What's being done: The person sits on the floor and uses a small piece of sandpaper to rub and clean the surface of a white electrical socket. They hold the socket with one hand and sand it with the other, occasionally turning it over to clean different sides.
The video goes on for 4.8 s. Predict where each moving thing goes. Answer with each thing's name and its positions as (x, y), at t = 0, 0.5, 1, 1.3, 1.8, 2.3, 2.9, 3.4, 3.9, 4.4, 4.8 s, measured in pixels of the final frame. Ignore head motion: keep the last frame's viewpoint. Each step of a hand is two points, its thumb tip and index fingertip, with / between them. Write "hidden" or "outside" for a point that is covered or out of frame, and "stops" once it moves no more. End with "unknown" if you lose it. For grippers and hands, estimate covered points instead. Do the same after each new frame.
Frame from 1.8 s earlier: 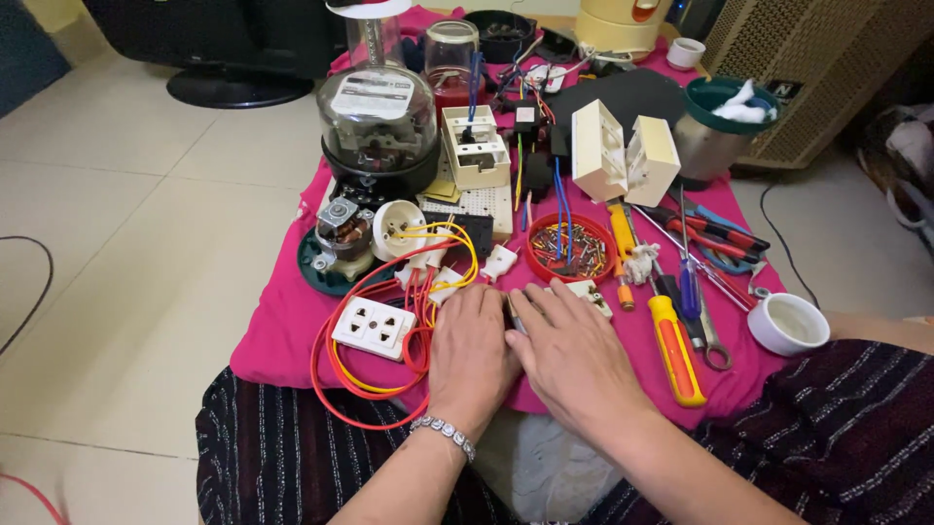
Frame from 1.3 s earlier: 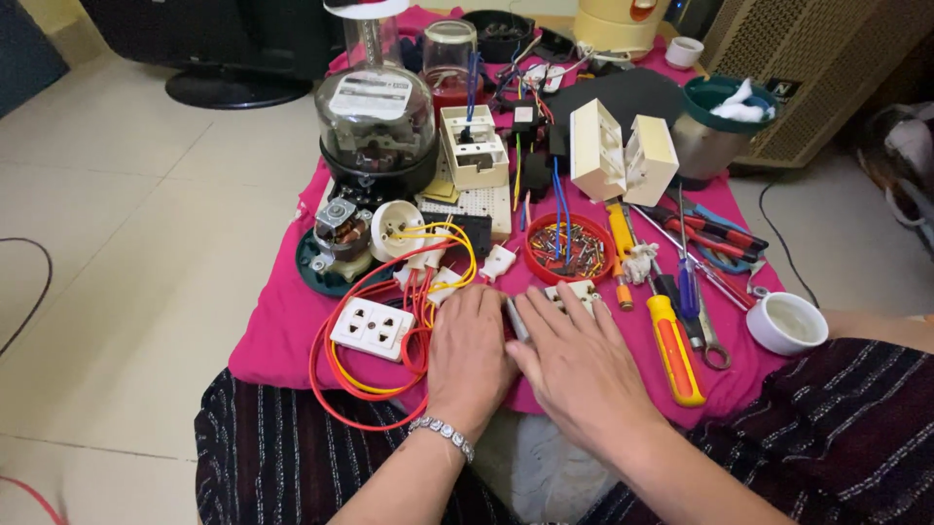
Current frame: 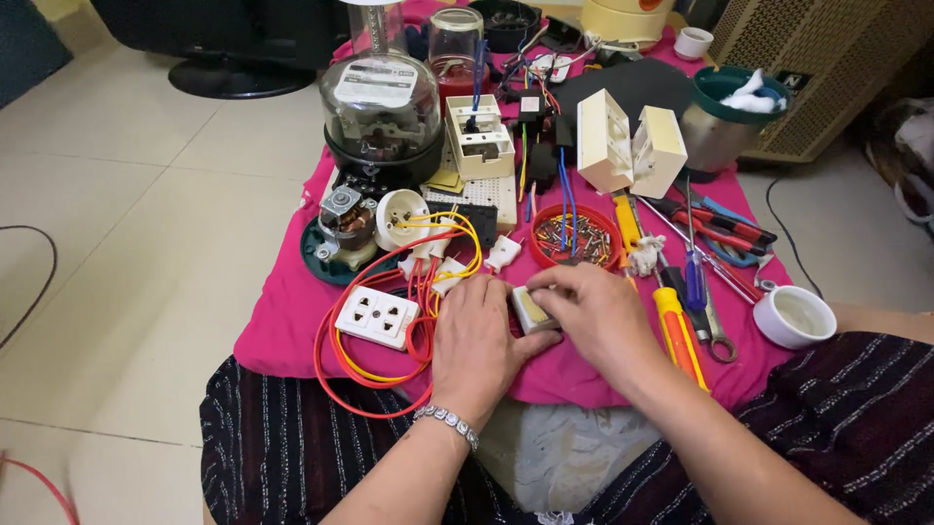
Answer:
off-white three-outlet socket: (549, 303) (552, 297) (535, 315) (561, 303) (562, 303) (556, 302) (560, 305) (563, 306) stops
small piece of sandpaper: (536, 308) (540, 319) (522, 306) (598, 282) (594, 281) (570, 291) (560, 280) (559, 284) (565, 281) (565, 283) (558, 278)
right hand: (540, 302)/(532, 290) (541, 315)/(531, 304) (524, 310)/(520, 288) (595, 287)/(603, 270) (595, 283)/(602, 276) (568, 296)/(576, 287) (555, 278)/(564, 270) (552, 279)/(559, 273) (567, 287)/(561, 277) (567, 290)/(566, 283) (559, 287)/(562, 282)

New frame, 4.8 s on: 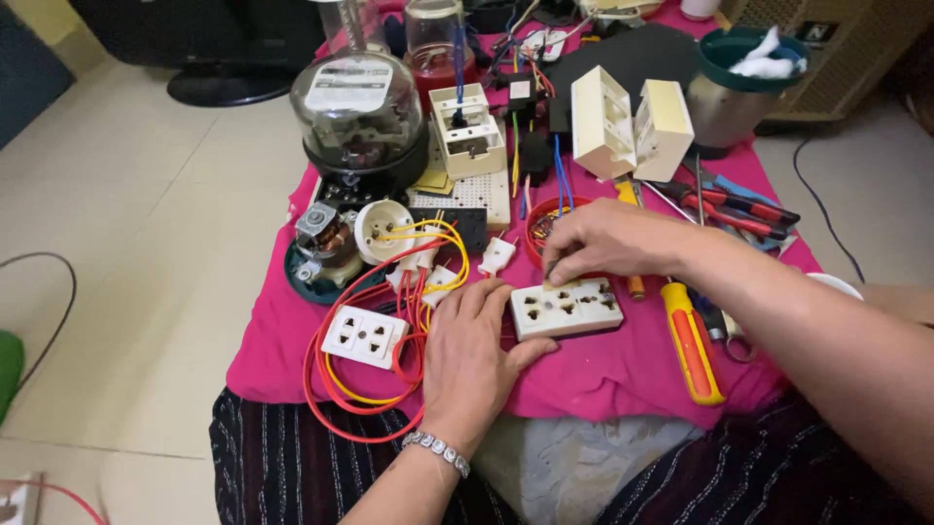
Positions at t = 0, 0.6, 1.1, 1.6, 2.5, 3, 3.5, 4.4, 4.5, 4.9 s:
small piece of sandpaper: (553, 279) (575, 280) (547, 284) (562, 273) (543, 281) (646, 266) (569, 293) (576, 315) (573, 292) (607, 292)
left hand: (555, 353)/(515, 293) (554, 355)/(516, 294) (557, 352)/(515, 293) (556, 349)/(512, 292) (558, 354)/(514, 296) (547, 347)/(508, 279) (570, 340)/(536, 280) stops
right hand: (555, 289)/(559, 282) (576, 285)/(581, 279) (552, 290)/(559, 281) (562, 279)/(573, 271) (541, 292)/(545, 282) (659, 276)/(654, 264) (575, 295)/(592, 302) (583, 321)/(597, 324) (581, 300)/(591, 308) (616, 287)/(614, 269)

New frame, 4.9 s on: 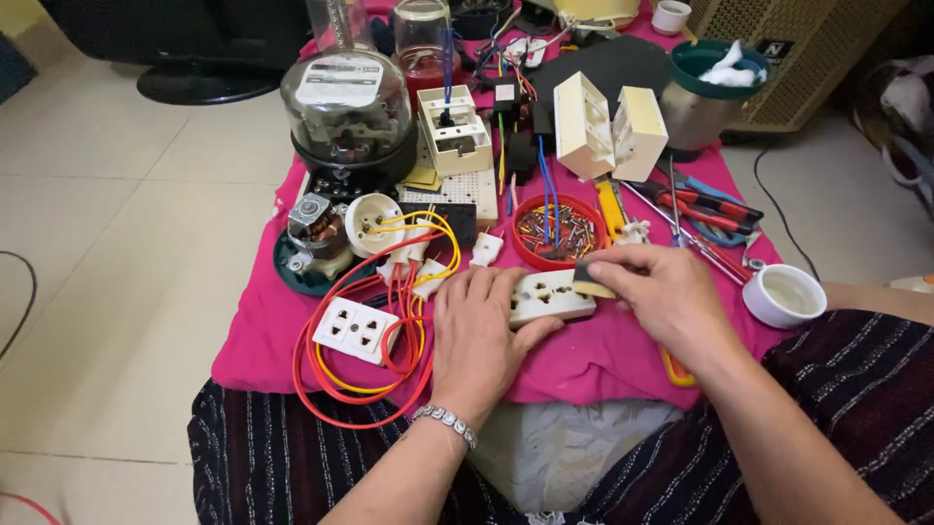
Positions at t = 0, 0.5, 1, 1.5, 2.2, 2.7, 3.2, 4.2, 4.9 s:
small piece of sandpaper: (591, 281) (572, 290) (564, 282) (562, 280) (570, 287) (568, 282) (570, 300) (565, 267) (568, 271)
right hand: (600, 276)/(597, 260) (564, 329)/(567, 285) (572, 285)/(572, 280) (557, 290)/(571, 285) (562, 297)/(578, 297) (560, 291)/(573, 290) (569, 303)/(576, 304) (554, 275)/(563, 279) (557, 279)/(563, 278)

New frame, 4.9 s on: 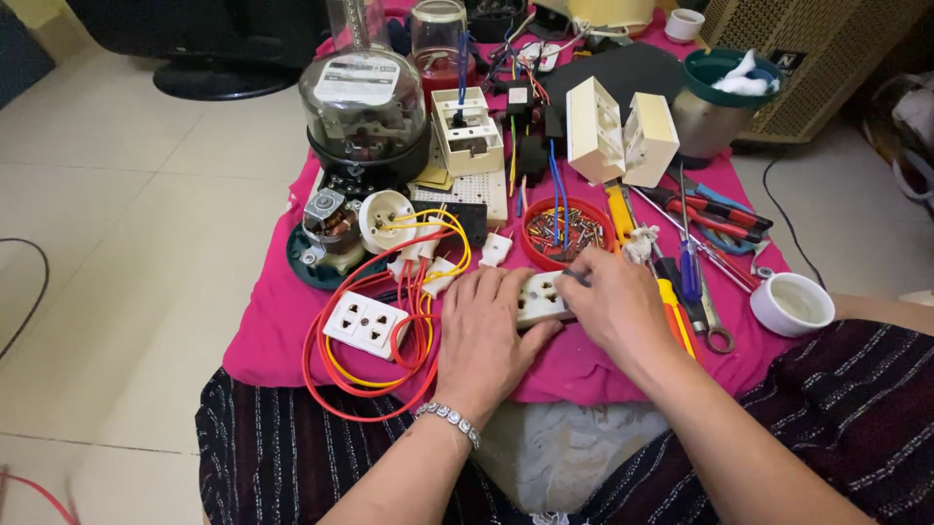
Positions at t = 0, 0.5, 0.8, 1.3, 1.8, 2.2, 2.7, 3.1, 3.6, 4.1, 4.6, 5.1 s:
small piece of sandpaper: (575, 276) (571, 268) (577, 284) (610, 298) (560, 280) (561, 284) (558, 266) (557, 264) (542, 291) (547, 297) (543, 286) (542, 273)
left hand: (556, 330)/(532, 273) (557, 333)/(533, 277) (558, 334)/(533, 277) (558, 332)/(531, 274) (555, 327)/(529, 272) (555, 329)/(529, 271) (556, 327)/(529, 273) (554, 327)/(528, 274) (551, 333)/(513, 265) (543, 330)/(513, 280) stops
right hand: (564, 283)/(570, 283) (560, 277)/(566, 280) (562, 289)/(570, 285) (607, 292)/(613, 297) (563, 277)/(570, 275) (564, 282)/(569, 282) (559, 269)/(563, 269) (560, 271)/(564, 268) (546, 296)/(553, 295) (548, 312)/(558, 311) (545, 299)/(552, 298) (539, 284)/(548, 282)

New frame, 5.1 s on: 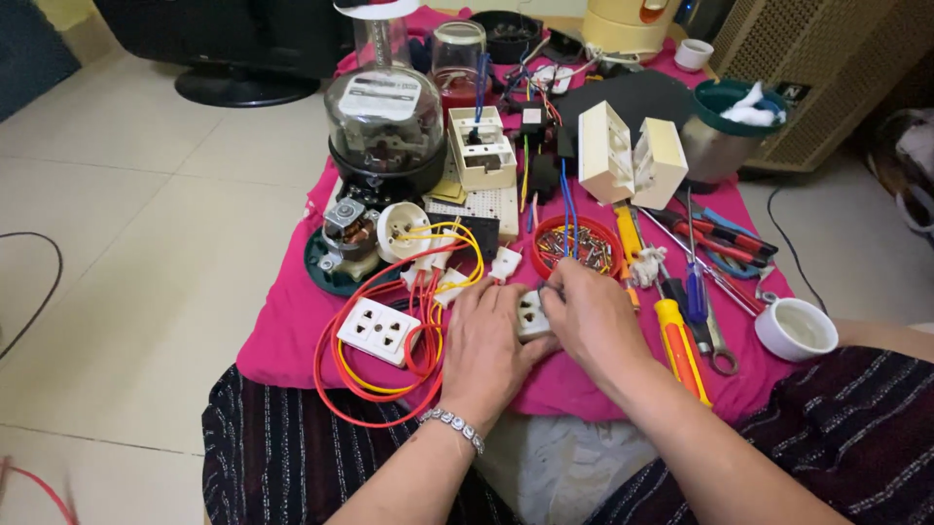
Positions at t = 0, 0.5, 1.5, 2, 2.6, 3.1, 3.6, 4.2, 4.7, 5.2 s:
small piece of sandpaper: (550, 289) (551, 291) (544, 303) (533, 292) (541, 301) (567, 309) (545, 308) (539, 293) (576, 302) (531, 306)
left hand: (555, 348)/(525, 294) (554, 351)/(524, 296) (542, 346)/(520, 291) (546, 347)/(520, 294) (549, 341)/(510, 253) (557, 348)/(516, 254) (550, 345)/(516, 256) (557, 347)/(521, 254) (559, 349)/(517, 256) (553, 345)/(512, 253)
right hand: (547, 300)/(556, 298) (545, 300)/(556, 303) (542, 314)/(551, 316) (535, 299)/(543, 296) (535, 308)/(547, 310) (574, 317)/(575, 312) (540, 317)/(549, 316) (535, 298)/(543, 299) (579, 304)/(580, 300) (532, 312)/(535, 310)

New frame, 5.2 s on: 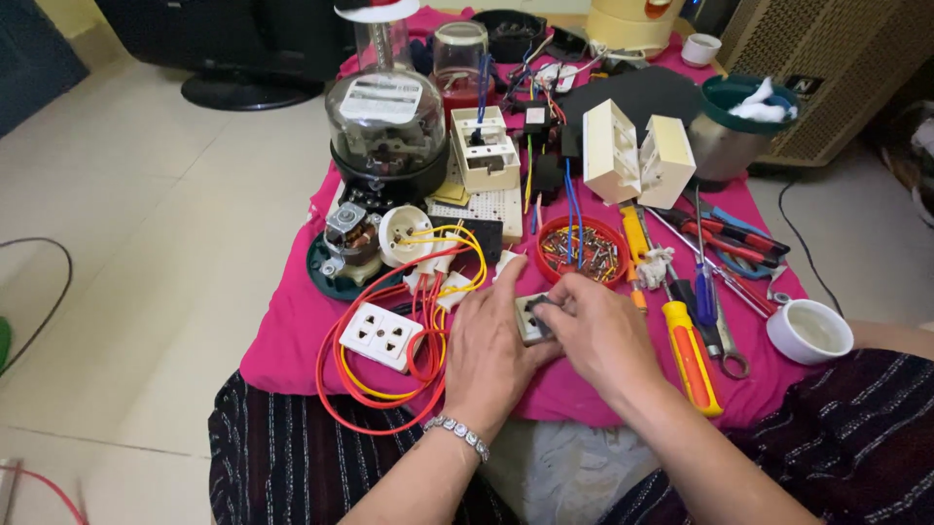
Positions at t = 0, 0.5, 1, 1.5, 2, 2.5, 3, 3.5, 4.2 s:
left hand: (562, 352)/(520, 258) (558, 345)/(512, 249) (565, 352)/(516, 251) (554, 345)/(518, 254) (563, 354)/(519, 253) (555, 352)/(517, 252) (537, 346)/(512, 254) (553, 349)/(514, 251) (551, 348)/(517, 255)
right hand: (541, 318)/(543, 316) (544, 324)/(551, 324) (545, 307)/(553, 306) (534, 329)/(534, 320) (546, 323)/(553, 320) (531, 313)/(541, 317) (534, 313)/(550, 323) (530, 292)/(547, 305) (539, 305)/(556, 313)

